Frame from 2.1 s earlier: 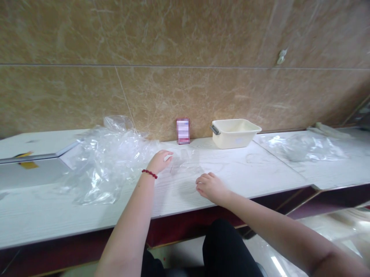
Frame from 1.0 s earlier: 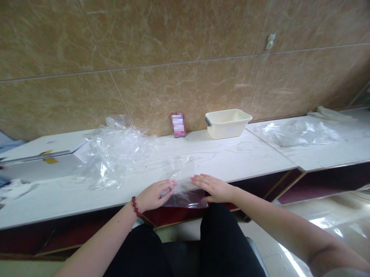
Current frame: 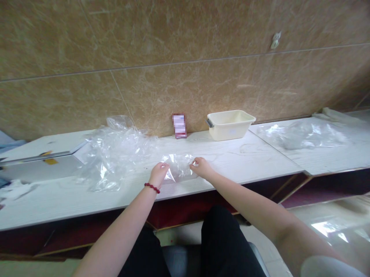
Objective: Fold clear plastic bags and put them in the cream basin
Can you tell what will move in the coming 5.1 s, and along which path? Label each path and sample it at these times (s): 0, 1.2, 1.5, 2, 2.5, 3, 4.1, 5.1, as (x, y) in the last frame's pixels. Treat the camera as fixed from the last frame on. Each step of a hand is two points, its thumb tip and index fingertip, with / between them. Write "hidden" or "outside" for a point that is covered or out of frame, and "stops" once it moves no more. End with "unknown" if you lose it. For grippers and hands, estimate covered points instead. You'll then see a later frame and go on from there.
clear plastic bag: (178, 168) (179, 163) (178, 163) (182, 163) (184, 162) (182, 163) (181, 160) (179, 161)
left hand: (169, 166)/(169, 166) (169, 156)/(169, 158) (165, 163)/(161, 160) (171, 165)/(168, 160) (173, 165)/(172, 160) (167, 159)/(164, 156) (170, 156)/(170, 152) (170, 165)/(166, 160)
right hand: (191, 165)/(192, 165) (194, 158)/(193, 154) (194, 159)/(193, 154) (195, 158)/(197, 155) (197, 162)/(197, 157) (197, 155)/(198, 152) (191, 150)/(190, 146) (183, 155)/(182, 153)

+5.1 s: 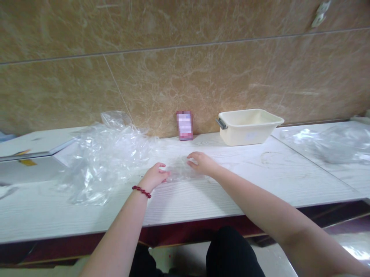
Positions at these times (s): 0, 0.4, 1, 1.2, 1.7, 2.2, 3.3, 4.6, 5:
clear plastic bag: (182, 169) (179, 170) (177, 171) (177, 171) (177, 171) hidden (185, 167) (195, 170) (193, 160)
left hand: (171, 174)/(167, 168) (167, 177)/(171, 171) (171, 165)/(168, 159) (171, 164)/(169, 159) (169, 165)/(170, 159) (188, 162)/(190, 153) (178, 162)/(170, 157) (200, 183)/(194, 162) (187, 165)/(191, 165)
right hand: (188, 163)/(186, 159) (182, 174)/(179, 164) (180, 178)/(178, 166) unknown

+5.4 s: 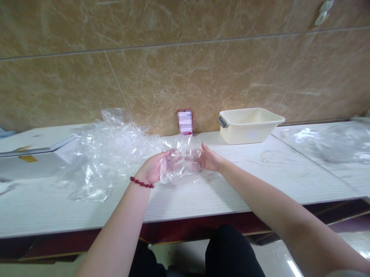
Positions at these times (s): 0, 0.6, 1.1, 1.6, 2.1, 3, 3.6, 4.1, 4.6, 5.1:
left hand: (171, 154)/(177, 150) (175, 162)/(176, 153) (176, 163)/(178, 154) (173, 161)/(176, 152) (175, 161)/(175, 153) (173, 161)/(172, 150) (175, 163)/(172, 149) (177, 165)/(174, 150) (177, 167)/(174, 152) (178, 171)/(176, 156)
right hand: (200, 143)/(187, 153) (191, 158)/(187, 156) (192, 156)/(189, 156) (195, 156)/(193, 157) (194, 156)/(192, 153) (194, 151)/(192, 152) (193, 155)/(194, 157) (192, 157)/(194, 156) (194, 155)/(195, 144) (202, 154)/(196, 156)

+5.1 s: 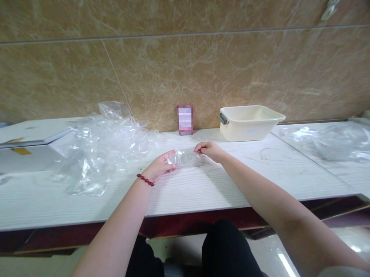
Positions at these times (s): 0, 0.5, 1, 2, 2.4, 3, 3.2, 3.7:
clear plastic bag: (187, 158) (177, 166) (180, 164) (187, 143) (190, 149) (187, 148) (187, 149) (193, 144)
left hand: (177, 167)/(176, 152) (180, 165)/(181, 155) (180, 169)/(177, 156) (187, 156)/(174, 140) (180, 154)/(173, 140) (185, 160)/(180, 144) (186, 161)/(180, 144) (186, 160)/(186, 149)
right hand: (202, 150)/(195, 152) (181, 167)/(178, 158) (186, 162)/(185, 154) (192, 146)/(191, 147) (194, 144)/(193, 146) (195, 144)/(195, 143) (195, 144)/(197, 144) (199, 140)/(199, 141)

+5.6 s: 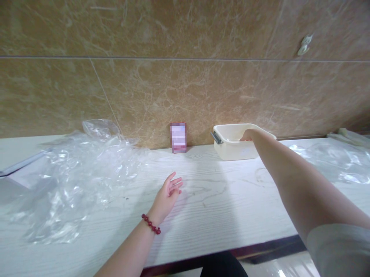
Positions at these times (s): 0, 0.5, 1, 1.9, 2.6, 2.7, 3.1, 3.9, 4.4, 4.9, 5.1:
clear plastic bag: hidden hidden hidden hidden hidden hidden (94, 173) (92, 171) (119, 171) (159, 167) (165, 172)
left hand: (179, 189)/(176, 174) (180, 189)/(177, 175) (179, 189)/(178, 176) (171, 188)/(172, 175) (96, 188)/(108, 174) (91, 185)/(106, 172) (101, 182)/(101, 185) (77, 145)/(90, 145) (106, 134)/(119, 136) (128, 151)/(134, 150) (135, 168)/(139, 168)

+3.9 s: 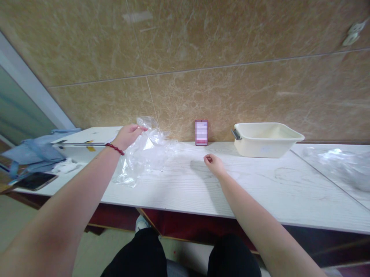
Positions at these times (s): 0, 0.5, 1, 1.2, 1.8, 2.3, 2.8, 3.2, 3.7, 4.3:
clear plastic bag: (147, 146) (165, 145) (186, 149) (189, 154) (192, 166) (194, 159) (200, 151) (203, 129) (202, 154) (203, 170)
left hand: (142, 130)/(146, 131) (160, 123)/(165, 125) (167, 136)/(171, 136) (170, 149)/(172, 149) (190, 161)/(185, 147) (184, 155)/(181, 154) (189, 148)/(187, 143) (194, 120)/(195, 120) (193, 160)/(196, 159) (195, 185)/(201, 181)
right hand: (206, 159)/(204, 160) (197, 165)/(197, 157) (197, 164)/(205, 144) (205, 154)/(203, 150) (200, 152)/(203, 154) (217, 140)/(216, 141) (211, 126)/(209, 128) (215, 116)/(214, 117) (213, 162)/(210, 161) (217, 185)/(215, 179)

